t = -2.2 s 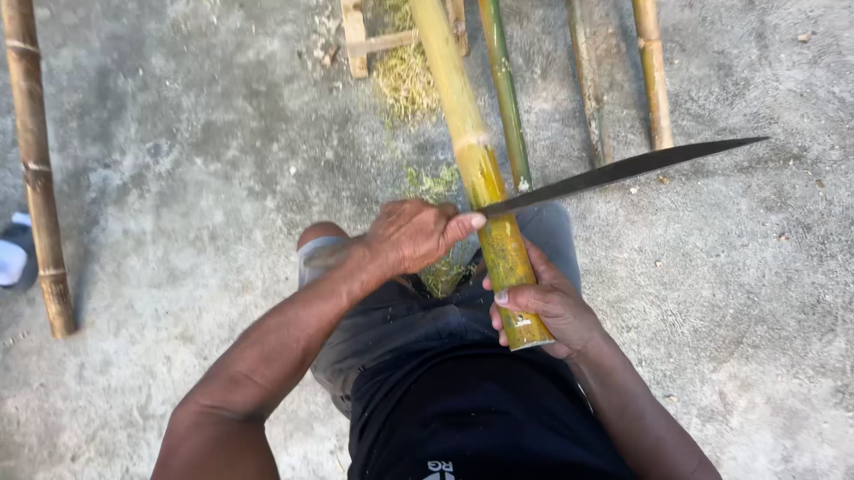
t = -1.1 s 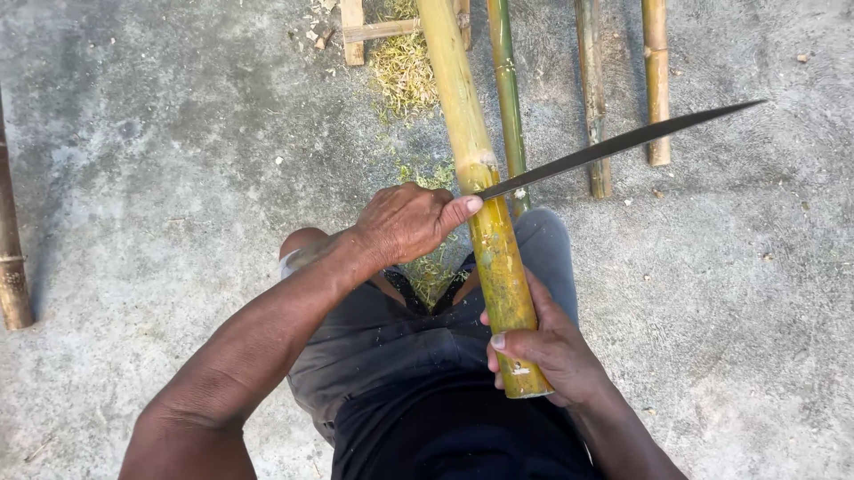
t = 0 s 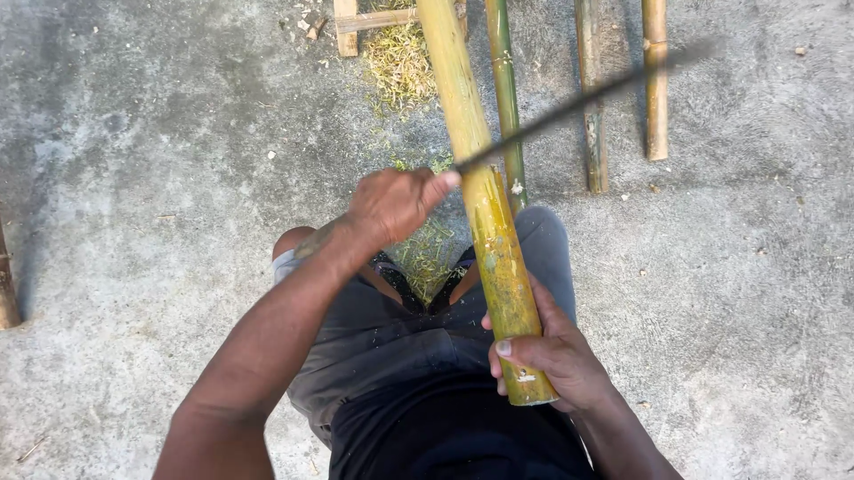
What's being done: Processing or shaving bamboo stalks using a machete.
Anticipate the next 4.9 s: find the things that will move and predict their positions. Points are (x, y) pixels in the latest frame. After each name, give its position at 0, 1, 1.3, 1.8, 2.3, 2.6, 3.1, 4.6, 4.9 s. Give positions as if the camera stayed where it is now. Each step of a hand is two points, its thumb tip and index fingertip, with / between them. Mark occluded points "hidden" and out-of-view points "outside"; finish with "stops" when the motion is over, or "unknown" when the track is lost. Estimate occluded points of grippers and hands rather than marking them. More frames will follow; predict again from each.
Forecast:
long dark machete: (523, 133) (533, 184) (522, 151) (515, 135) (541, 155) (540, 140) (538, 127) (516, 166) (555, 249)
thick yellow-green bamboo pole: (482, 184) (487, 187) (486, 192) (493, 189) (514, 190) (523, 191) (524, 190) (478, 194) (474, 196)
left hand: (451, 181)/(428, 208) (470, 239)/(430, 259) (456, 212)/(429, 235) (451, 191)/(436, 218) (467, 211)/(448, 234) (472, 201)/(469, 217) (474, 198)/(469, 222) (419, 241)/(415, 254) (471, 276)/(432, 282)
right hand: (500, 346)/(509, 268) (506, 356)/(514, 274) (507, 362)/(515, 279) (520, 356)/(512, 286) (564, 345)/(529, 289) (589, 339)/(541, 307) (589, 338)/(536, 303) (519, 350)/(488, 306) (512, 350)/(485, 309)

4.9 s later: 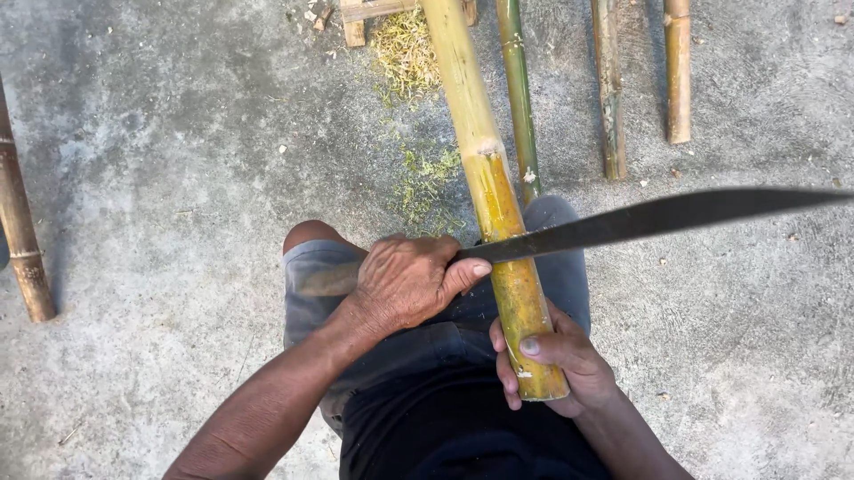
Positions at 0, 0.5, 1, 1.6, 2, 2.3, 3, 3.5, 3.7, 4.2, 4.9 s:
long dark machete: (574, 236) (548, 194) (582, 233) (568, 205) (565, 226) (561, 225) (584, 216) (584, 208) (567, 198) (560, 148) (594, 210)
left hand: (486, 265)/(445, 270) (469, 245)/(436, 254) (487, 252)/(447, 257) (474, 231)/(441, 251) (483, 248)/(443, 261) (477, 237)/(441, 255) (497, 251)/(452, 267) (495, 245)/(462, 253) (480, 222)/(449, 236) (470, 215)/(449, 236) (489, 226)/(458, 230)
right hand: (527, 340)/(500, 297) (528, 344)/(503, 299) (530, 338)/(507, 295) (531, 343)/(505, 298) (522, 346)/(501, 299) (522, 348)/(501, 300) (548, 339)/(507, 291) (545, 343)/(510, 316) (545, 345)/(510, 318) (538, 352)/(507, 317) (547, 352)/(506, 299)

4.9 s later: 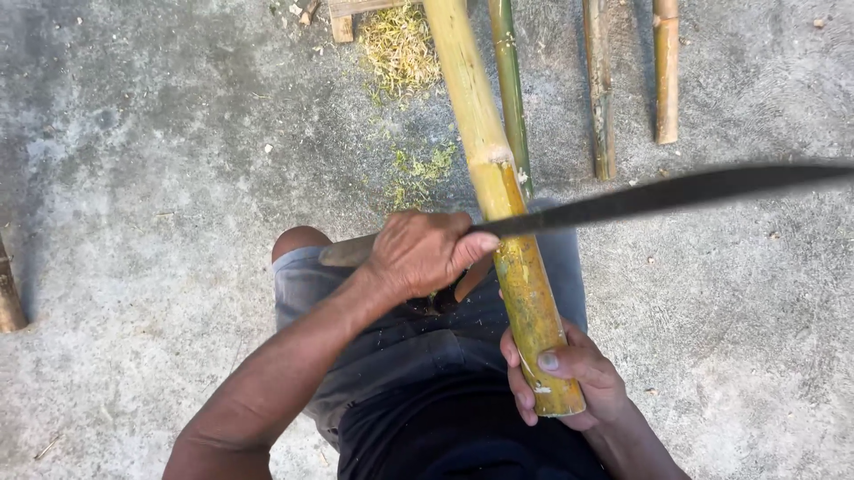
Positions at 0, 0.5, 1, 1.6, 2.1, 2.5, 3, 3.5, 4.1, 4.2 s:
long dark machete: (587, 211) (591, 226) (585, 182) (590, 210) (578, 222) (540, 162) (533, 146) (510, 121) (521, 180) (543, 214)
left hand: (484, 228)/(451, 231) (489, 250)/(458, 252) (484, 221)/(453, 233) (493, 229)/(462, 235) (487, 245)/(443, 257) (468, 210)/(429, 234) (462, 214)/(429, 228) (441, 185)/(418, 210) (470, 219)/(426, 231) (466, 227)/(423, 232)
right hand: (545, 354)/(502, 301) (572, 350)/(507, 290) (564, 352)/(507, 289) (570, 351)/(509, 291) (541, 354)/(511, 309) (535, 358)/(508, 310) (532, 362)/(505, 312) (540, 352)/(507, 310) (533, 360)/(507, 313) (536, 358)/(508, 311)

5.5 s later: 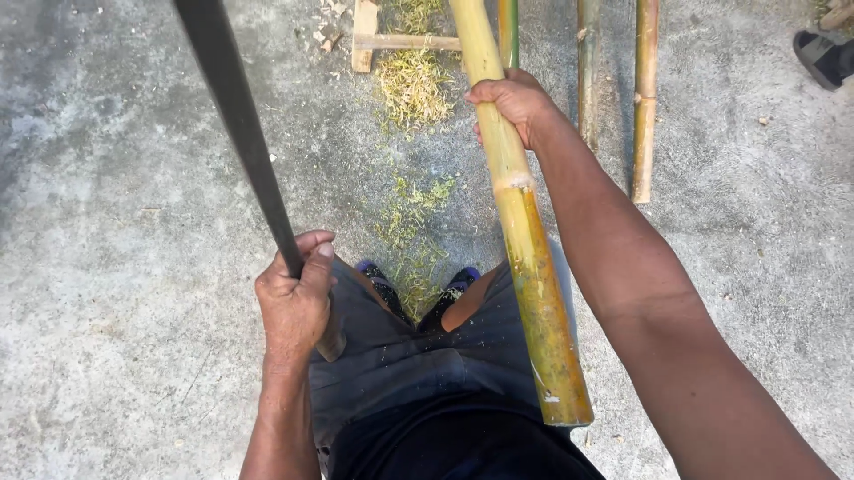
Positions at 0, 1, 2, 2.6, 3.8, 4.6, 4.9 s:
long dark machete: (254, 153) (585, 208) (491, 79) (498, 80) (519, 131) (549, 173) (477, 51)
thick yellow-green bamboo pole: (514, 193) (537, 217) (528, 225) (517, 225) (515, 227) (522, 222) (528, 223)
left hand: (323, 247)/(330, 237) (506, 249)/(488, 253) (461, 107)/(457, 140) (468, 107)/(445, 127) (481, 151)/(453, 161) (501, 189)/(473, 200) (452, 74)/(438, 94)
right hand: (467, 98)/(483, 81) (572, 392)/(554, 335) (581, 432)/(548, 380) (558, 433)/(542, 360) (555, 431)/(542, 360) (567, 426)/(543, 361) (584, 415)/(544, 379)

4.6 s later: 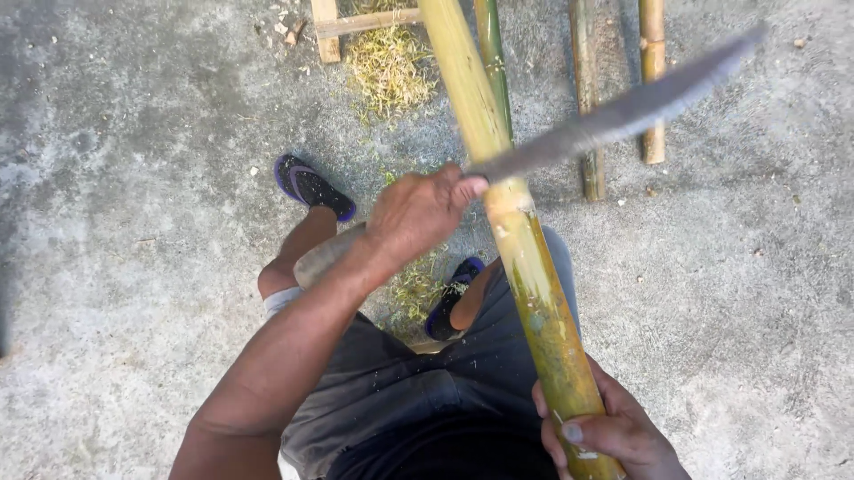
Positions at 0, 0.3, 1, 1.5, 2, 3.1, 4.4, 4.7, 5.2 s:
long dark machete: (534, 153) (444, 21) (453, 28) (460, 54) outside (514, 121) (503, 182) (503, 179) (427, 51)
thick yellow-green bamboo pole: (511, 211) (518, 210) (522, 207) (520, 210) (504, 222) (510, 213) (491, 221) stops
left hand: (480, 181)/(457, 191) (419, 53)/(411, 76) (432, 54)/(429, 81) (438, 94)/(438, 125) (387, 14)/(380, 48) (448, 165)/(432, 184) (450, 184)/(418, 189) (453, 197)/(424, 209) (405, 76)/(388, 100)
right hand: (573, 431)/(549, 356) (590, 419)/(551, 375) (600, 412)/(553, 369) (592, 417)/(553, 387) (564, 452)/(548, 366) (574, 435)/(551, 352) (519, 405)/(523, 325) (568, 403)/(515, 344) (552, 417)/(518, 347)

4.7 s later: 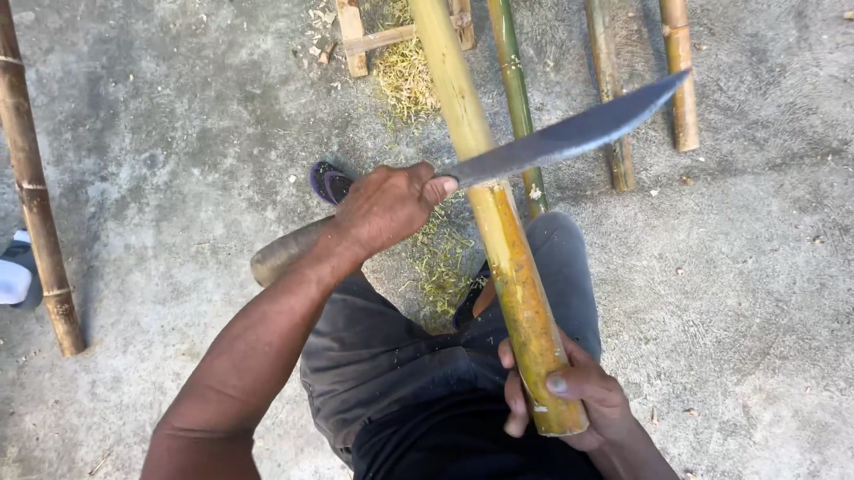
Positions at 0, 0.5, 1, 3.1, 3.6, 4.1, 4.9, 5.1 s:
long dark machete: (500, 161) (434, 41) (422, 29) (456, 20) (478, 38) (513, 111) (508, 154) (506, 168)
thick yellow-green bamboo pole: (492, 199) (492, 201) (493, 206) hidden hidden (511, 194) (486, 196) (488, 201)
left hand: (449, 177)/(426, 192) (412, 65)/(399, 90) (406, 41)/(395, 61) (416, 58)/(410, 88) (428, 79)/(422, 105) (452, 156)/(442, 175) (451, 188)/(430, 197) (455, 200)/(434, 205)
right hand: (550, 374)/(508, 321) (540, 392)/(515, 327) (540, 394)/(521, 330) unknown

